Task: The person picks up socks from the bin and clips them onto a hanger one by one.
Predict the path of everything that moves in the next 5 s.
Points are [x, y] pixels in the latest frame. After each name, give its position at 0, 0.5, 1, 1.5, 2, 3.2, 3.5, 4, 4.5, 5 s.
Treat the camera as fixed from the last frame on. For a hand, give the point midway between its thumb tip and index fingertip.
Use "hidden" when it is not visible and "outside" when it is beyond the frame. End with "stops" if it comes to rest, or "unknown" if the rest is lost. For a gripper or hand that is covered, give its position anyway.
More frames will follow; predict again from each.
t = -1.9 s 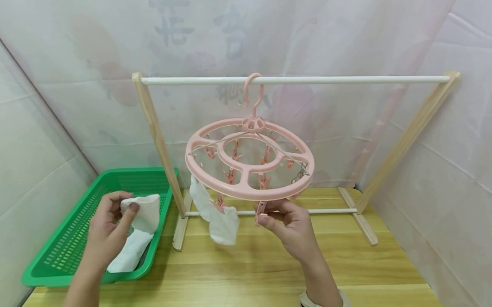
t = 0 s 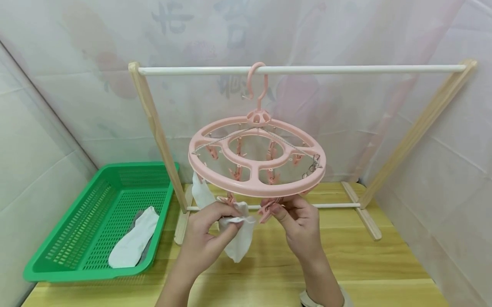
white sock: [239, 236] [245, 240] [249, 239] [251, 239] [249, 240] [252, 239] [259, 240] [269, 240] stops
left hand: [246, 222] [254, 221] [259, 222] [258, 221] [258, 220] [259, 221] [259, 221] [271, 233] [281, 204] [271, 194]
right hand: [279, 203] [277, 202] [275, 204] [274, 205] [273, 207] [268, 208] stops

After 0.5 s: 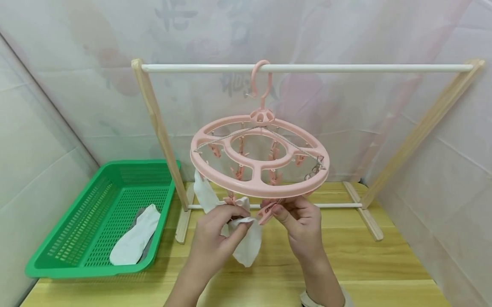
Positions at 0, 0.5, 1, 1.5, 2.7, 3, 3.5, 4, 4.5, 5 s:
white sock: [247, 240] [251, 239] [253, 240] [251, 240] [255, 240] [262, 241] [272, 242] stops
left hand: [256, 222] [261, 222] [260, 222] [261, 221] [262, 222] [261, 221] [274, 235] [284, 205] [274, 195] [271, 195]
right hand: [280, 203] [278, 205] [277, 206] [276, 208] [271, 209] [271, 207] [270, 208] [271, 208] [270, 210] [315, 197]

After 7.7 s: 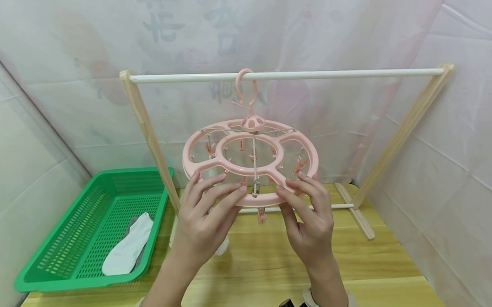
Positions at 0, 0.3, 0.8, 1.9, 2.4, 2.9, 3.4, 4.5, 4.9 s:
white sock: [128, 246] [128, 246] [128, 246] [128, 246] [128, 246] [128, 246] [135, 234] [138, 242] [135, 243]
left hand: [251, 197] [248, 197] [246, 196] [211, 201] [151, 204] [146, 218] [153, 238] stops
right hand: [288, 198] [299, 199] [274, 208] [261, 219] stops

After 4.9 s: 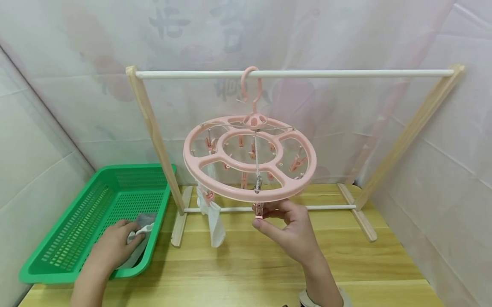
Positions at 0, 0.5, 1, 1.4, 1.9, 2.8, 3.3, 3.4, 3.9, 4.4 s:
white sock: [139, 238] [137, 239] [138, 236] [141, 229] [145, 229] [188, 240] [205, 244] [209, 246] [221, 243] [218, 247]
left hand: [149, 237] [145, 219] [146, 219] [145, 209] [150, 208] [185, 210] [205, 213] [208, 212] [232, 216] [235, 220]

